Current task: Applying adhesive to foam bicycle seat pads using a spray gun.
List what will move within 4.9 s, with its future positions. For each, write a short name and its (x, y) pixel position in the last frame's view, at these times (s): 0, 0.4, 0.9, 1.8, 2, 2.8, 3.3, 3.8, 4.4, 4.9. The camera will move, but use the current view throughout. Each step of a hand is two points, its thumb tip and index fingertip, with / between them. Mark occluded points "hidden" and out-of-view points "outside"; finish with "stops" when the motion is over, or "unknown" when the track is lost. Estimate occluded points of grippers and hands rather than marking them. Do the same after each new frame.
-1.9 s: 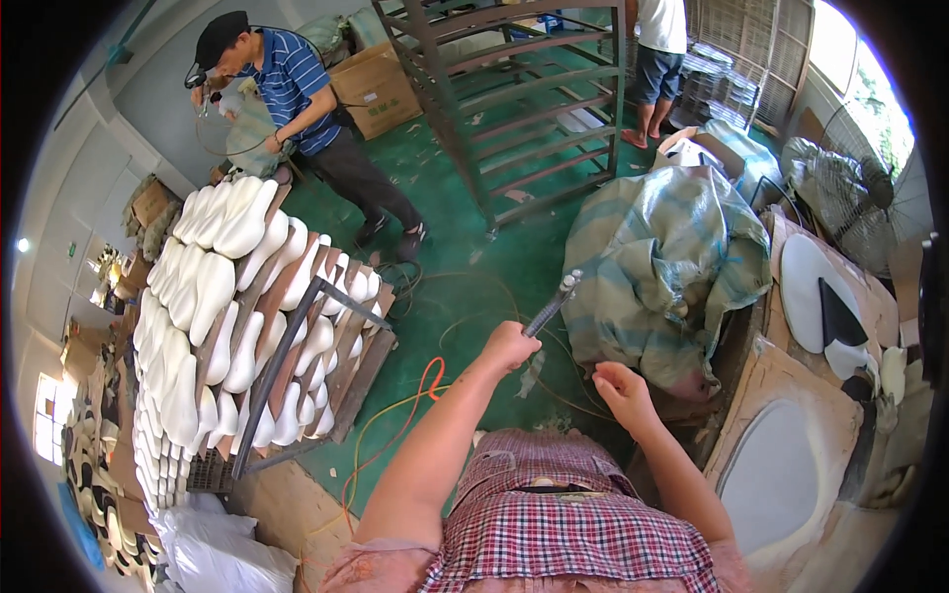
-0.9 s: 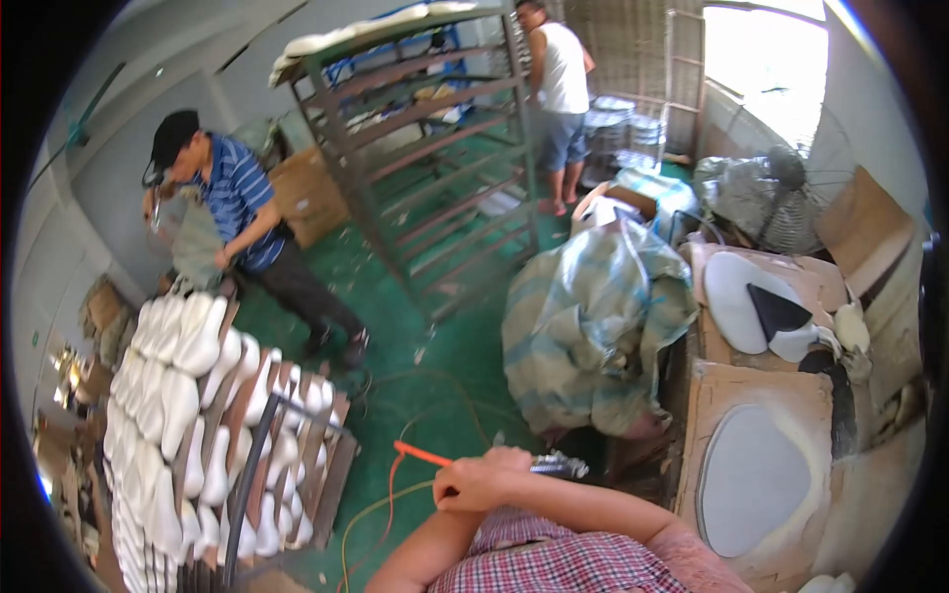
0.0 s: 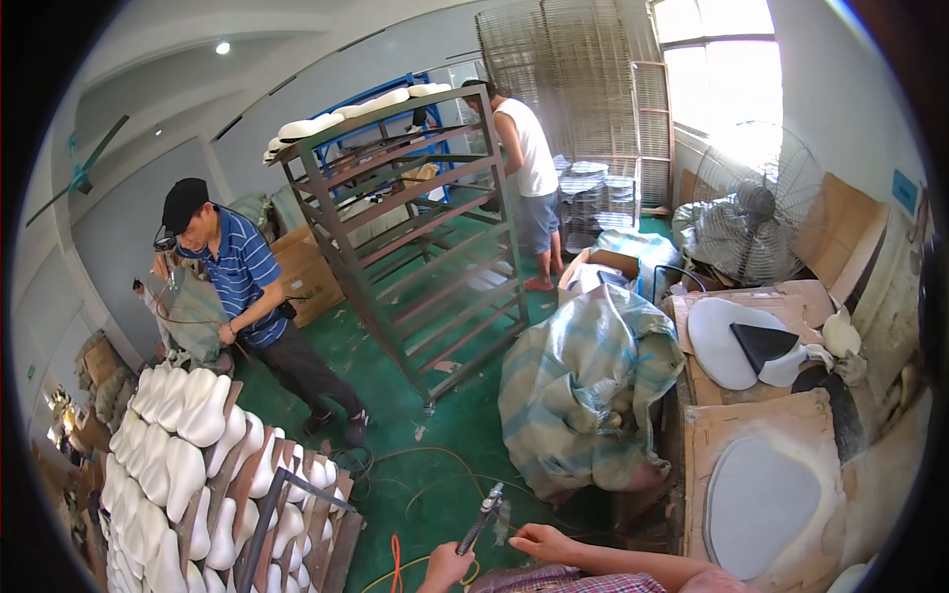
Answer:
metal spray gun: (485, 511) (493, 496) (493, 489) (428, 435) (332, 422) (266, 350) (210, 363) (216, 363) (253, 359) (308, 322)
orange and yellow hoses: (400, 560) (428, 556) (414, 555) (434, 588) (377, 587) (232, 468) (200, 443) (205, 410) (250, 397) (290, 365)
board of white foam seat pads: (157, 463) (157, 463) (157, 463) (157, 463) (157, 463) (142, 458) (137, 448) (139, 418) (155, 368) (172, 336)
left hand: (473, 553)/(466, 555) (497, 548)/(486, 545) (456, 525)/(473, 526) outside outside (183, 530)/(192, 527) (174, 528)/(188, 523) (155, 497)/(162, 499) (153, 436)/(163, 438) (179, 392)/(184, 397)
right hand: (506, 546)/(514, 544) (478, 516)/(485, 506) (478, 518)/(472, 500) (420, 462)/(435, 393) (331, 442)/(330, 424) (256, 359)/(276, 338) (207, 371)/(211, 363) (209, 374)/(215, 359) (246, 369)/(251, 355) (300, 330)/(306, 320)

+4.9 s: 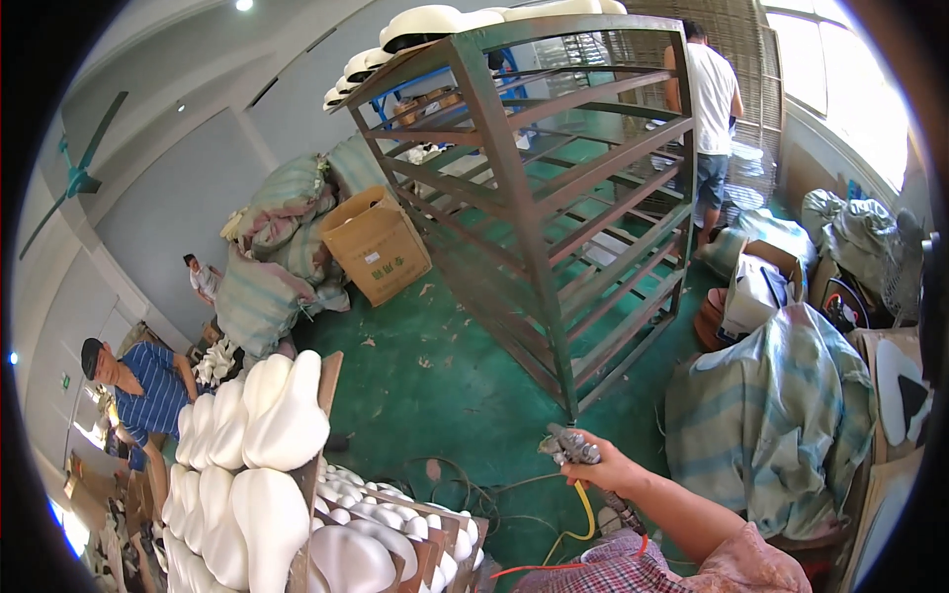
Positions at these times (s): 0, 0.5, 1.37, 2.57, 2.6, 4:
metal spray gun: (572, 448) (614, 408) (681, 367) hidden hidden hidden
orange and yellow hoses: (564, 549) (580, 509) (634, 446) hidden hidden hidden
board of white foam seat pads: (234, 474) (250, 389) (293, 271) hidden hidden (351, 149)
right hand: (564, 471)/(557, 438) (582, 425)/(583, 407) (674, 369)/(670, 369) unknown

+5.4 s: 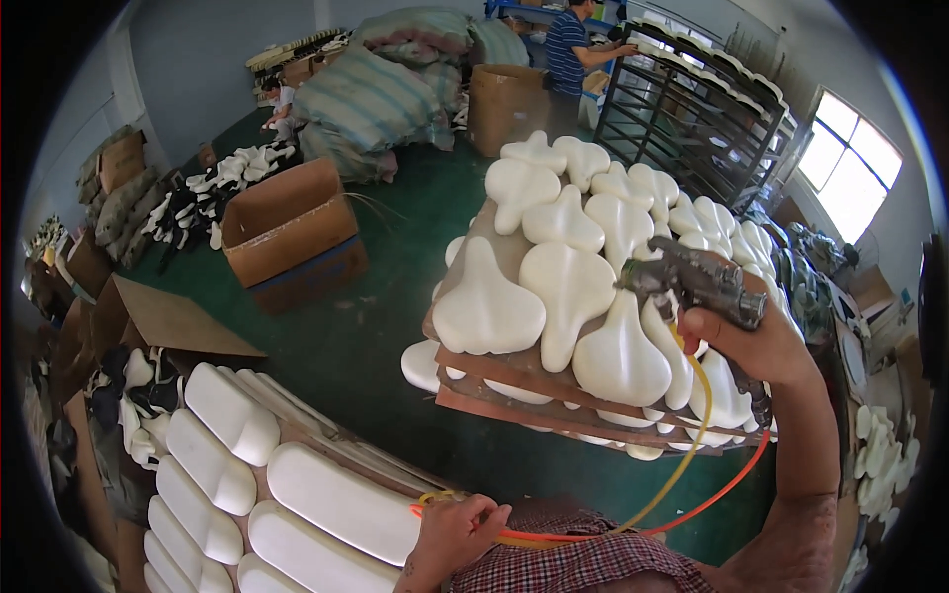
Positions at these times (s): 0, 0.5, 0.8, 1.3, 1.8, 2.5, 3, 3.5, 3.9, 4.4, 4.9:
metal spray gun: (704, 285) (718, 334) (752, 321) (796, 241) (817, 308) (855, 362) (843, 305) (850, 401) (865, 432) (867, 339) (870, 358)
orange and yellow hoses: (593, 534) (617, 539) (674, 507) (759, 448) (766, 499) (787, 555) (809, 484) (811, 527) (819, 549) (839, 487) (845, 477)
left hand: (506, 512)/(490, 516) (528, 519)/(513, 523) (575, 506)/(558, 512) (670, 476)/(654, 483) (672, 524)/(658, 529) (701, 577)/(684, 583) (740, 516)/(728, 526) (739, 562)/(728, 568) (752, 583)/(741, 591) (784, 520)/(774, 528) (795, 512)/(787, 517)
right hand: (690, 335)/(673, 281) (704, 369)/(685, 313) (746, 356)/(726, 310) (787, 260)/(781, 251) (814, 337)/(802, 308) (850, 384)/(842, 363) (841, 317)/(835, 307) (850, 416)/(842, 392) (863, 449)/(859, 427) (867, 350)/(861, 342) (869, 373)/(862, 354)

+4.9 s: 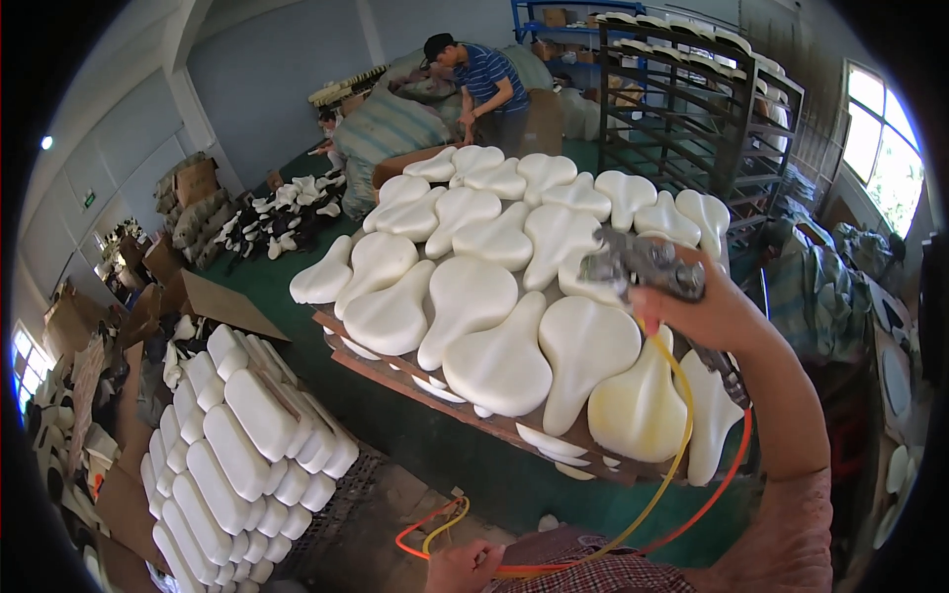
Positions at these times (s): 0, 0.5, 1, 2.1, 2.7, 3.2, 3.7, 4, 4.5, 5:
metal spray gun: (649, 267) (670, 443) (783, 300) (771, 572) (862, 361) (876, 383) (852, 525) (903, 387) (899, 364) (892, 473)
orange and yellow hoses: (593, 557) outside outside outside outside (794, 584) outside outside (840, 549) hidden
left hand: (498, 552)/(492, 554) outside outside outside outside outside outside outside (756, 586)/outside outside
right hand: (629, 301)/(617, 262) (654, 471)/(644, 403) (773, 325)/(764, 305) outside/(760, 549) (860, 377)/(851, 353) (871, 410)/(861, 376) (846, 547)/(844, 512) (895, 407)/(891, 388) (895, 383)/(889, 365) unknown

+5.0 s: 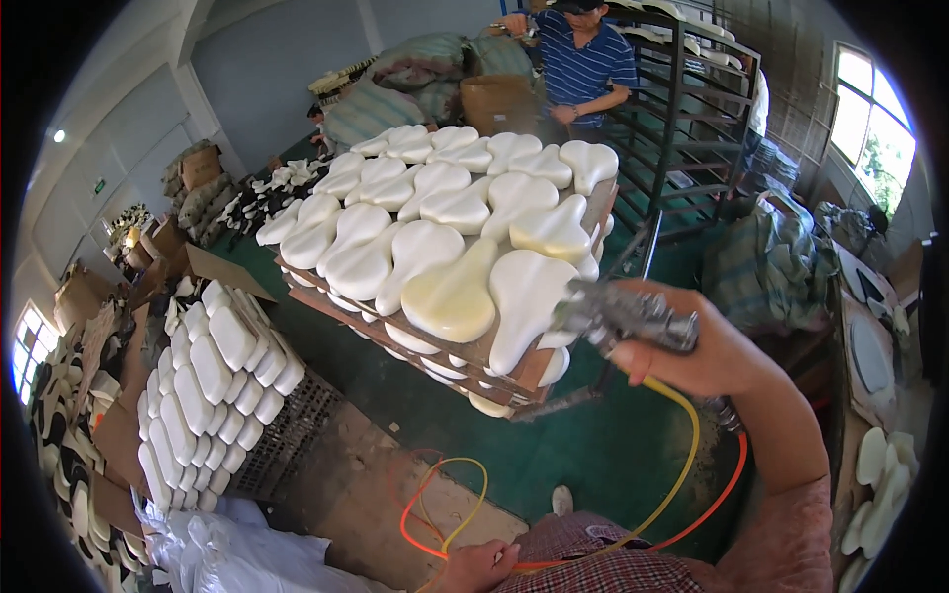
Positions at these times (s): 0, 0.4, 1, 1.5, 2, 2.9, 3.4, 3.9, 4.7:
metal spray gun: (629, 319) (714, 233) (738, 233) (766, 320) (728, 321) (777, 187) (749, 172) (748, 167) (711, 144)
orange and yellow hoses: (608, 551) (629, 544) (692, 496) (667, 557) (690, 508) (774, 344) (749, 275) (719, 220) (706, 200)
left hand: (513, 550)/(500, 552) (528, 549)/(516, 549) (587, 512)/(568, 519) (570, 548)/(558, 551) (589, 519)/(576, 525) (704, 384)/(690, 397) (692, 312)/(683, 322) (645, 248)/(645, 251) (588, 299)/(590, 295)
right hand: (621, 345)/(601, 296) (698, 255)/(691, 237) (735, 257)/(722, 233) (752, 353)/(741, 306) (730, 347)/(704, 303) (778, 194)/(766, 177) (754, 176)/(743, 177) (754, 162)/(746, 167) (713, 141)/(707, 144)

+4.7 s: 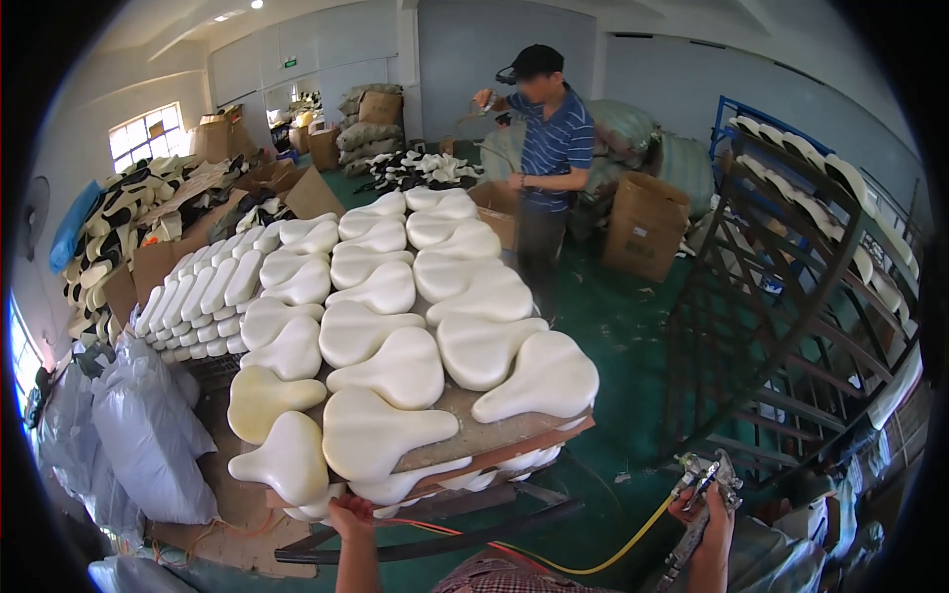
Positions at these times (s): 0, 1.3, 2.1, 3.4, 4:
metal spray gun: (707, 486) (628, 437) (629, 431) (660, 468) (703, 455)
orange and yellow hoses: (556, 566) (520, 509) (526, 502) (543, 511) (658, 510)
board of white and yellowish foam seat pads: (385, 319) (385, 319) (385, 319) (414, 317) (440, 286)
left hand: (331, 496)/(347, 495) (329, 473)/(337, 472) (326, 458)/(333, 451) (321, 433)/(332, 428) (429, 356)/(443, 360)
right hand: (715, 486)/(702, 481) (625, 435)/(614, 442) (625, 434)/(619, 439) (658, 466)/(649, 471) (694, 452)/(692, 451)

